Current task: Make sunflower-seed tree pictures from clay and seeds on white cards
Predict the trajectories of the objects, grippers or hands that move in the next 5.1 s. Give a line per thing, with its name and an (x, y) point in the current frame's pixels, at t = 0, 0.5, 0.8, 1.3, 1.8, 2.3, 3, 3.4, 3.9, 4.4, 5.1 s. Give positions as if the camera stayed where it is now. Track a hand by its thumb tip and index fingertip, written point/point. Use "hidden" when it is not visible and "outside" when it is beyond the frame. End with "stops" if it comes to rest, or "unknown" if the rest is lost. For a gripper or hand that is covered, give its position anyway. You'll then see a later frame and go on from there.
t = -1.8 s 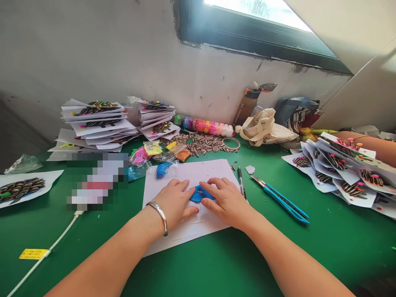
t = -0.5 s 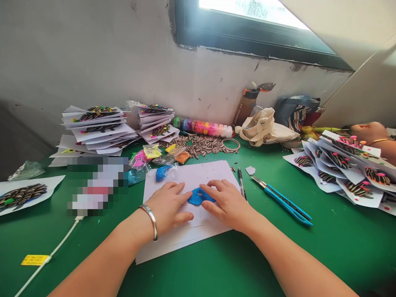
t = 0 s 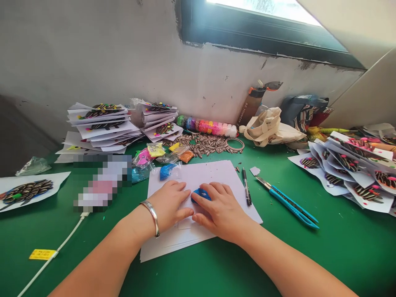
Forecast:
right hand: (194, 215)/(192, 197) (195, 220)/(191, 200) (198, 220)/(193, 200) (201, 222)/(193, 204) (205, 225)/(197, 208) (210, 222)/(201, 210) (212, 219)/(203, 206) (212, 219)/(203, 204) (208, 221)/(200, 199) (205, 218)/(199, 194) (207, 217)/(204, 194)

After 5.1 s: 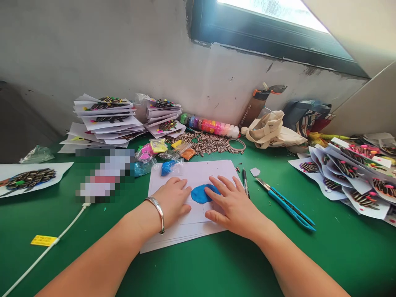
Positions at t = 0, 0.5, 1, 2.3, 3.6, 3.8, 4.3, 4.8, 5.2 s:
right hand: (207, 213)/(204, 191) (207, 211)/(203, 193) (209, 208)/(204, 193) (205, 203)/(202, 185) (207, 200)/(204, 187) (207, 196)/(204, 183) (203, 203)/(199, 185) (201, 203)/(200, 185) (199, 206)/(197, 186)

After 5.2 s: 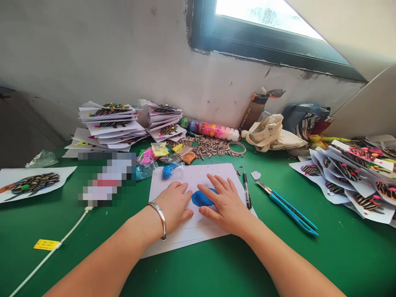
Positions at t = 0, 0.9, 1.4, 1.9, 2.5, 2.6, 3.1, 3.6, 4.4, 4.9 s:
right hand: (200, 210)/(198, 190) (196, 218)/(193, 196) (198, 221)/(193, 200) (197, 207)/(198, 180) (204, 202)/(208, 176) (203, 205)/(206, 177) (206, 206)/(206, 176) unknown

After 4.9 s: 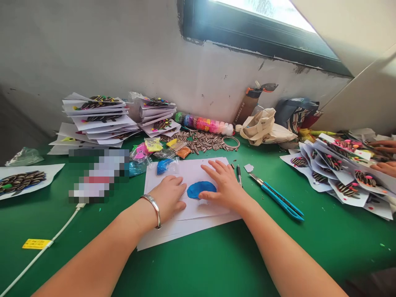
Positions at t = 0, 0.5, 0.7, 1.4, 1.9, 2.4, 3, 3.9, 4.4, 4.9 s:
right hand: (199, 197)/(200, 169) (194, 195)/(197, 171) (194, 195)/(196, 170) (194, 190)/(197, 170) (192, 186)/(196, 169) (192, 183)/(196, 167) (195, 200)/(188, 193) (193, 207)/(188, 189) (195, 212)/(187, 192) (200, 219)/(191, 196)

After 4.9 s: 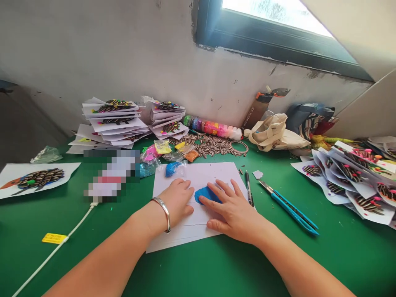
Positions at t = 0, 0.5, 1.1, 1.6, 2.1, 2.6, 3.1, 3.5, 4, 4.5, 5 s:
small thin scraping tool: (241, 172) (241, 172) (241, 172) (241, 172) (241, 172) (241, 172) (239, 169) (237, 167) (210, 209) stops
right hand: (209, 224)/(201, 199) (218, 217)/(210, 195) (220, 223)/(213, 208) (222, 219)/(215, 207) (224, 216)/(216, 205) (239, 184)/(231, 178) (244, 171)/(244, 177) (241, 174)/(235, 173) (217, 207)/(210, 210) stops

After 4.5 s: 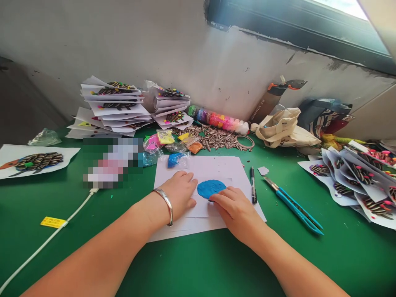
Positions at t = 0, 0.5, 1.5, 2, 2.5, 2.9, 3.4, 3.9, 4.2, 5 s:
small thin scraping tool: (210, 201) (212, 201) (211, 204) (207, 204) (206, 199) (202, 199) (208, 201) (212, 199) (222, 200) (225, 194)
right hand: (219, 201)/(210, 203) (219, 201)/(212, 203) (219, 204)/(213, 208) (215, 203)/(209, 206) (214, 199)/(210, 204) (211, 198)/(207, 204) (215, 198)/(210, 203) (220, 198)/(214, 202) (228, 198)/(224, 203) (231, 194)/(227, 199)

